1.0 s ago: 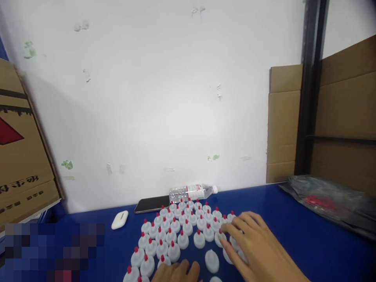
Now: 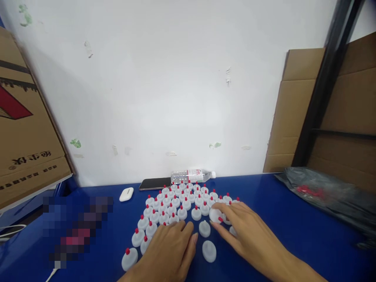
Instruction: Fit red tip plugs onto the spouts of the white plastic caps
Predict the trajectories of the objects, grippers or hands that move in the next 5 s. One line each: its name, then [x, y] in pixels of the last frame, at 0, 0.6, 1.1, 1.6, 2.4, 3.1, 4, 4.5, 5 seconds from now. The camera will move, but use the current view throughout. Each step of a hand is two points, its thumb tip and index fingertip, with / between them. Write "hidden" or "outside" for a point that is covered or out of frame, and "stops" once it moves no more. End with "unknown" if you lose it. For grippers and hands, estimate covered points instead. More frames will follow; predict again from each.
white plastic spout cap: [216, 215] [221, 210] [226, 206] [221, 222] [220, 234] stops
white plastic spout cap: [215, 213] [215, 213] [215, 213] [215, 213] [216, 210] [209, 252] [215, 206] [215, 214] [215, 214]
left hand: [192, 237]/[192, 246] [198, 244]/[196, 261] [192, 219]/[178, 247] [189, 237]/[190, 244] [192, 234]/[189, 252] [202, 251]/[201, 255] [193, 240]/[194, 247] [188, 243]/[192, 248] [188, 244]/[192, 248]
right hand: [215, 224]/[211, 213] [207, 256]/[202, 236] [224, 210]/[218, 202] [217, 223]/[216, 223] [215, 222]/[209, 208] [214, 255]/[211, 265] [217, 219]/[209, 203] [224, 207]/[221, 197] [229, 212]/[230, 218]

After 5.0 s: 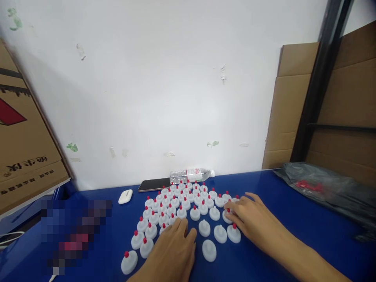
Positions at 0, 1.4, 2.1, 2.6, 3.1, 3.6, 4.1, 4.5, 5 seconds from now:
white plastic spout cap: [228, 215] [210, 236] [206, 232] [229, 205] [228, 213] [227, 213] [227, 217] stops
white plastic spout cap: [234, 233] [234, 233] [234, 233] [234, 233] [234, 233] [234, 233] [234, 233] [231, 238] [233, 243]
left hand: [188, 245]/[192, 249] [200, 240]/[201, 236] [195, 245]/[194, 266] [191, 232]/[193, 245] [188, 237]/[192, 244] [188, 239]/[193, 245] stops
right hand: [229, 210]/[230, 217] [214, 235]/[204, 226] [221, 233]/[203, 225] [227, 204]/[222, 204] [228, 207]/[228, 213] [228, 207]/[226, 214] [224, 202]/[230, 215] [219, 212]/[234, 233] [219, 217]/[231, 235]

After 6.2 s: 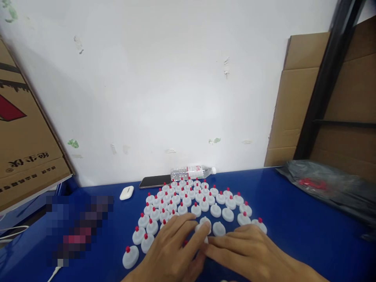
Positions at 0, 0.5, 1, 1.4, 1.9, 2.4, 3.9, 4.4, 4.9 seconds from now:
white plastic spout cap: hidden [204, 235] [204, 233] [209, 254] [213, 250] [214, 268] [232, 207] [231, 220] [232, 227]
left hand: [197, 240]/[209, 225] [208, 250]/[215, 236] [203, 243]/[207, 226] [211, 279]/[216, 255] [203, 250]/[201, 252] [204, 267]/[194, 274] [188, 236]/[188, 256] unknown
right hand: outside/[202, 250] [219, 271]/[205, 263] [222, 246]/[204, 237] [217, 256]/[205, 251] [222, 263]/[204, 235] [221, 280]/[206, 251] [228, 204]/[227, 207] [229, 208]/[235, 220] [226, 210]/[232, 218]

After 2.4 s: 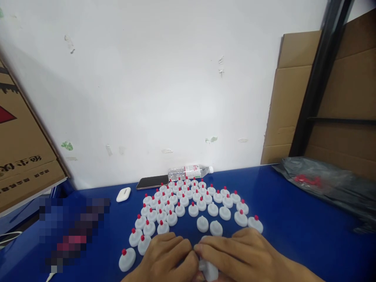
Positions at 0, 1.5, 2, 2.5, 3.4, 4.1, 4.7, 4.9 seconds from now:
white plastic spout cap: [209, 269] [227, 206] [227, 219] [228, 226] stops
white plastic spout cap: [242, 207] hidden hidden hidden [240, 208] [228, 193] [212, 230] [212, 234]
left hand: [199, 268]/[190, 275] [184, 237]/[184, 257] unknown
right hand: [215, 280]/[201, 251] [224, 203]/[223, 205] [225, 207]/[231, 218] [223, 209]/[229, 217] [243, 204]/[246, 205] [230, 195]/[224, 193] [214, 235]/[203, 233] [214, 237]/[204, 233]

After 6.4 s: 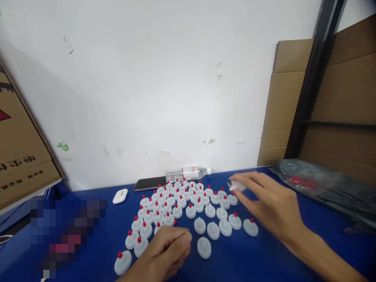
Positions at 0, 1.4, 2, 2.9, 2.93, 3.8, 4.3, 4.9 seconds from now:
white plastic spout cap: [238, 185] [237, 209] stops
white plastic spout cap: [250, 227] [251, 229] [220, 228] [197, 239] [198, 243] [206, 260] [227, 198] [248, 187]
left hand: [195, 231]/[179, 262] [185, 250]/[189, 250] [192, 250]/[198, 238] [203, 251]/[202, 237] [206, 256]/[203, 241] [200, 258]/[194, 276] [188, 255]/[185, 274] [190, 251]/[191, 253]
right hand: [239, 185]/[231, 181] [256, 228]/[253, 228] [221, 231]/[212, 239] [205, 262]/[197, 235] [206, 259]/[197, 236] [205, 256]/[199, 258] [226, 201]/[222, 191] [238, 186]/[248, 190]

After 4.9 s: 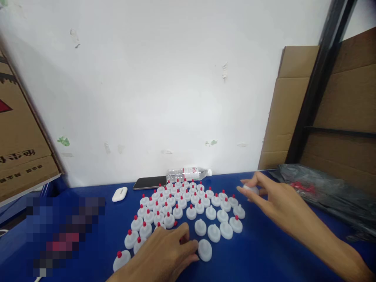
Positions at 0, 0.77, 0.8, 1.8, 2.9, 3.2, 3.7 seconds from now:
white plastic spout cap: [251, 190] [247, 226] [247, 226] [247, 227] [247, 227] [247, 227] hidden
white plastic spout cap: [236, 224] [236, 224] [236, 224] [223, 212] [209, 259] [231, 198] [237, 211]
left hand: [190, 253]/[191, 255] [190, 250]/[187, 251] [190, 250]/[187, 251] [189, 243]/[193, 240] [197, 255]/[193, 272] [185, 230]/[184, 251] [186, 238]/[189, 241]
right hand: [241, 188]/[250, 193] [247, 219]/[243, 212] [245, 218]/[240, 210] [225, 219]/[217, 220] [211, 256]/[201, 252] [233, 201]/[225, 195] [232, 203]/[231, 207]

